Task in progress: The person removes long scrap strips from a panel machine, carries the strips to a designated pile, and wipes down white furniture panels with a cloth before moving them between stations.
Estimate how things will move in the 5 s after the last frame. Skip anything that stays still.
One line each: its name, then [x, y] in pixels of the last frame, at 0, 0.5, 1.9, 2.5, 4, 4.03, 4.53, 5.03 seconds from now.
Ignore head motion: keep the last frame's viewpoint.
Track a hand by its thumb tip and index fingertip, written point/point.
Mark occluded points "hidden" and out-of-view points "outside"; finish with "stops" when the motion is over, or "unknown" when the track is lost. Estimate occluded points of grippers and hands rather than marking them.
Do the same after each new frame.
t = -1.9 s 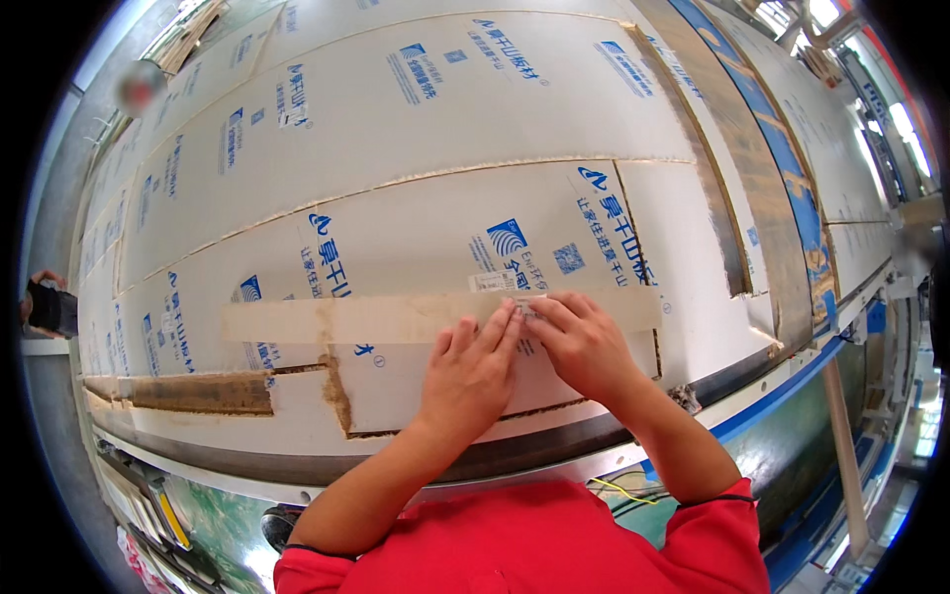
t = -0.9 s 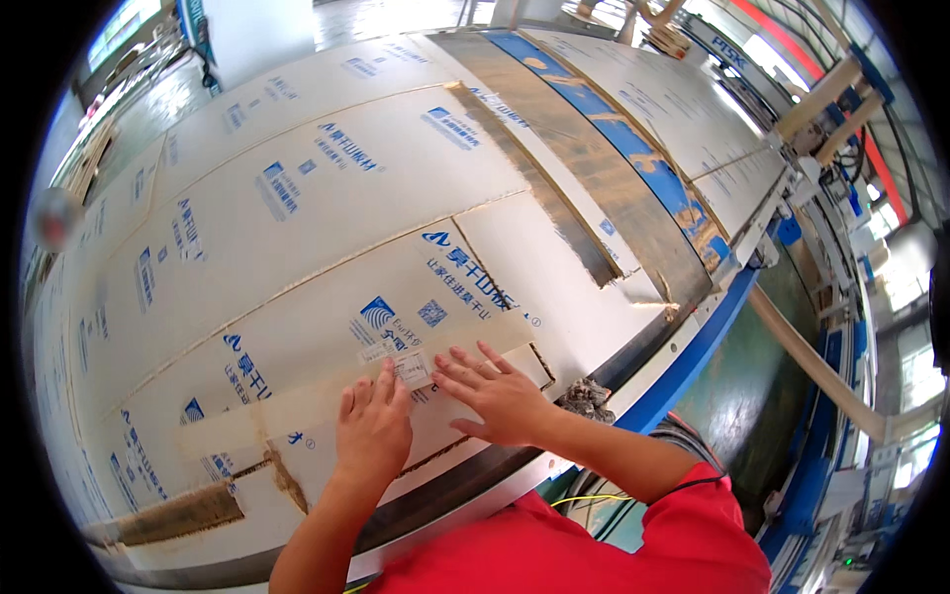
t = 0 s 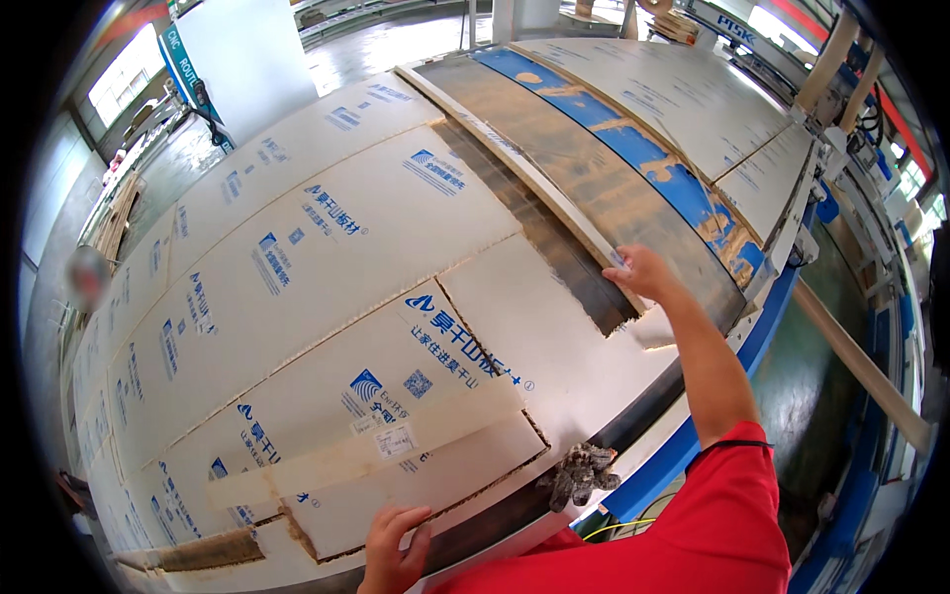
short beige board strip: [368, 450] [368, 450] [368, 450] [368, 450] [368, 450] [368, 450] [357, 435] [213, 448]
long white strip with blue print: [522, 166] [522, 151] [204, 455] [237, 517] [326, 519] [326, 519] [348, 502] [340, 505]
left hand: [429, 528]/[431, 515] [442, 529]/[441, 515] [234, 490]/[210, 442] [256, 541]/[231, 500] [318, 565]/[329, 551] [305, 553]/[313, 538] [337, 481]/[317, 442] [206, 525]/[176, 497]
right hand: [608, 274]/[621, 258] [607, 246]/[617, 238] [512, 516]/[493, 490] [495, 491]/[461, 464] [565, 454]/[543, 419] [563, 453]/[541, 418] [492, 500]/[483, 472] [420, 520]/[393, 478]

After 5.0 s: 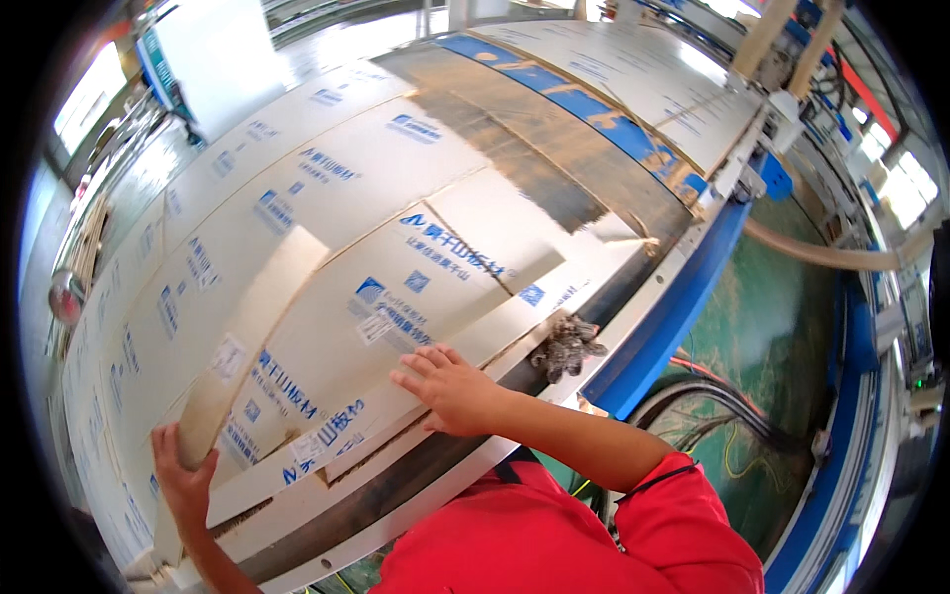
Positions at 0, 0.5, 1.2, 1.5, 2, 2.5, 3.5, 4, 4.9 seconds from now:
short beige board strip: [220, 379] outside outside outside outside outside outside outside hidden
long white strip with blue print: [349, 420] [322, 443] [277, 469] [263, 532] outside outside hidden hidden hidden
left hand: [211, 459]/[180, 429] outside outside outside outside outside outside outside unknown
right hand: [429, 419]/[401, 373] [404, 422]/[375, 387] [364, 461]/[337, 430] [328, 538]/[300, 503] outside outside unknown

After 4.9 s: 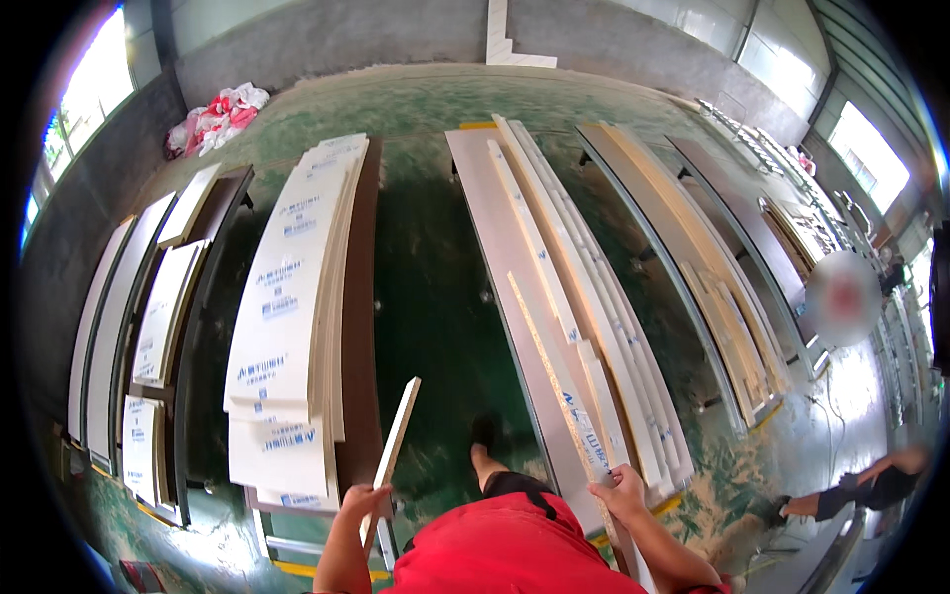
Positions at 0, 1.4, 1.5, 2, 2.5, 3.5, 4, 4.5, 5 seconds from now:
short beige board strip: [382, 483] [354, 208] [354, 198] [336, 198] [382, 161] [477, 138] [489, 177] [519, 234] [563, 256]
long white strip with blue print: [586, 438] [519, 231] [517, 232] [510, 247] [542, 296] stops
left hand: [387, 491]/[378, 502] [350, 219]/[335, 228] [349, 206]/[334, 214] [317, 196]/[307, 199] [367, 158]/[358, 164] [465, 143]/[460, 151] [474, 177]/[469, 178] [512, 219]/[496, 222] [560, 246]/[541, 250]
right hand: [587, 488]/[610, 478] [513, 193]/[525, 189] [513, 193]/[525, 189] [511, 205]/[521, 202] [464, 205]/[470, 205] [483, 143]/[479, 153] [429, 339]/[434, 355] [484, 271]/[502, 280] [556, 271]/[576, 267]

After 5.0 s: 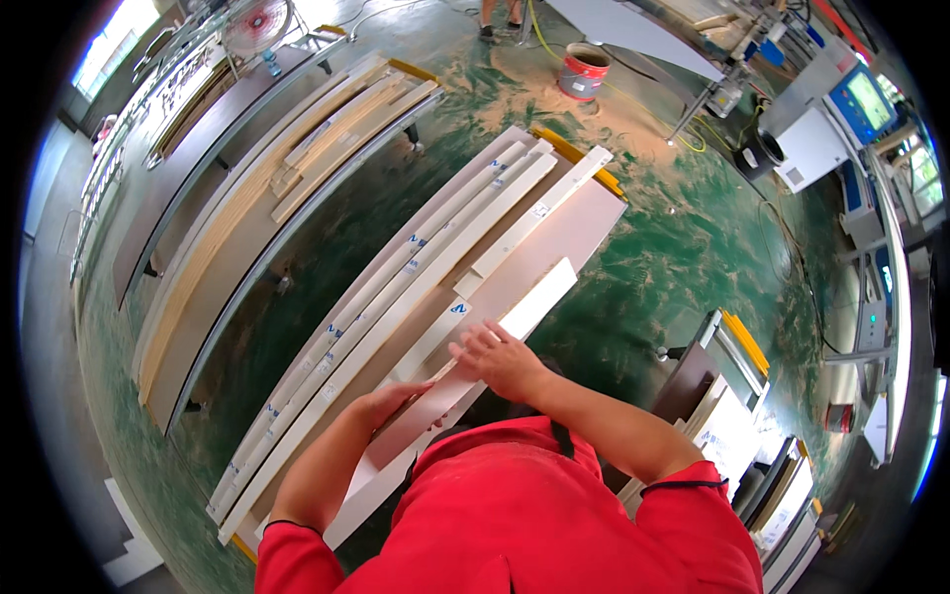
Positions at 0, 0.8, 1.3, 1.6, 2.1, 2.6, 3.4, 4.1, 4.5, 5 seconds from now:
short beige board strip: [463, 371] [575, 243] [555, 224] [547, 223] [545, 223] [555, 194] stops
left hand: [433, 385]/[448, 404] [566, 252]/[563, 273] [528, 223]/[514, 227] [509, 360]/[505, 373] [534, 442]/[541, 451] [493, 403]/[496, 410] [565, 298]/[557, 303] [636, 200]/[627, 206] [723, 158]/[715, 162] [780, 115]/[775, 117]
right hand: [479, 368]/[456, 347] [591, 251]/[572, 231] [571, 219]/[558, 213] [558, 208]/[550, 207] [554, 212]/[543, 206] [610, 297]/[606, 291] [670, 337]/[664, 338] [753, 246]/[750, 250] [751, 271]/[749, 272] [784, 193]/[783, 194]

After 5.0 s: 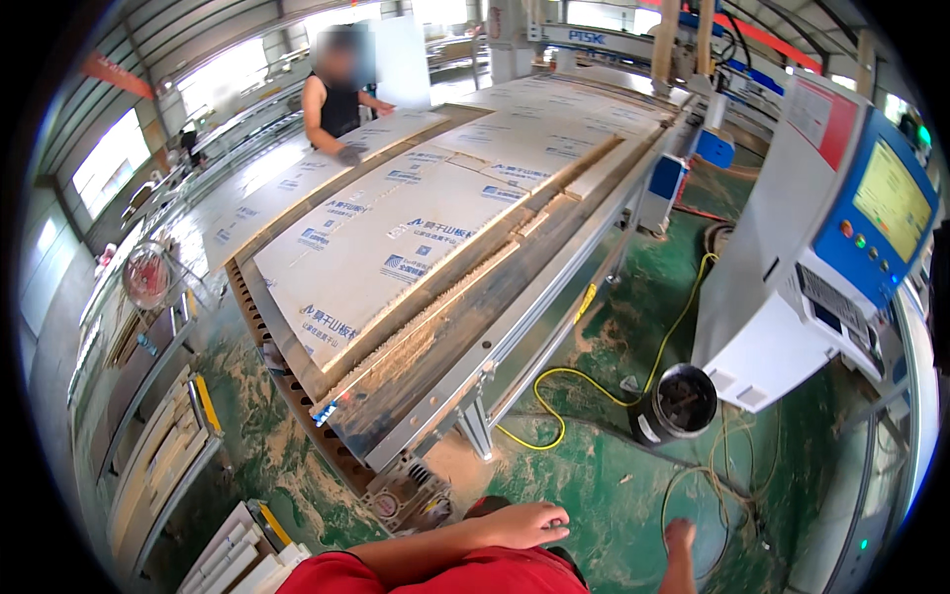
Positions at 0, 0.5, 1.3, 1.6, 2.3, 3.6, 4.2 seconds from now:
dirty gray cloth: hidden hidden hidden hidden [661, 113] [643, 114] [634, 140]
left hand: [567, 535]/[566, 525] [643, 377]/[637, 379] [648, 223]/[647, 232] [650, 192]/[649, 200] [637, 177]/[637, 182] [641, 148]/[637, 154] [635, 149]/[629, 145]
right hand: [670, 533]/[671, 532] [678, 440]/[677, 442] [679, 232]/[677, 234] [679, 212]/[676, 212] [671, 152]/[670, 151] [652, 137]/[649, 130] [662, 143]/[658, 139]

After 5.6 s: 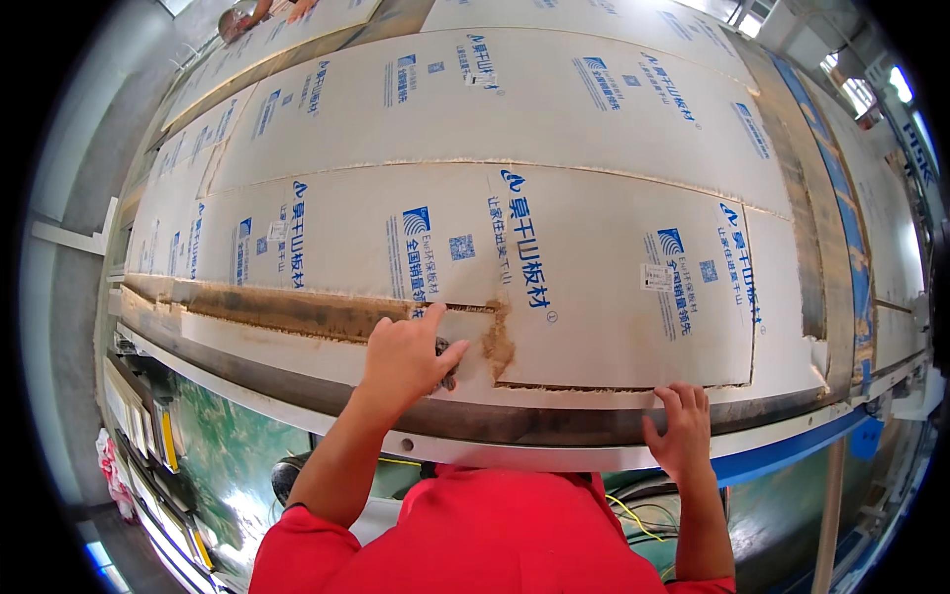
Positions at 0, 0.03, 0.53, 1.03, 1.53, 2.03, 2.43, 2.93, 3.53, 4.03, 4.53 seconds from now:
dirty gray cloth: [444, 364] [444, 364] [437, 374] [410, 382] [355, 446] [367, 415] [356, 411] [345, 449] [351, 488] [275, 474] [276, 491]
large irregular white offcut: [472, 371] [472, 371] [472, 371] [472, 371] [466, 357] [443, 367] [429, 370] [428, 383] [409, 429] [294, 425] [279, 438]
left hand: [461, 345]/[440, 313] [462, 344]/[441, 312] [457, 351]/[437, 315] [427, 363]/[423, 366] [356, 400]/[377, 401] [345, 369]/[378, 378] [316, 367]/[354, 382] [298, 403]/[340, 401] [311, 448]/[336, 433] [258, 443]/[272, 434] [258, 465]/[268, 454]
right hand: [653, 418]/[662, 393] [653, 418]/[661, 392] [642, 416]/[651, 401] [653, 415]/[663, 408] [714, 397]/[716, 373] [685, 416]/[696, 398] [772, 431]/[779, 436] [780, 389]/[778, 371] [835, 424]/[833, 389] [795, 428]/[797, 380] [648, 254]/[662, 228]

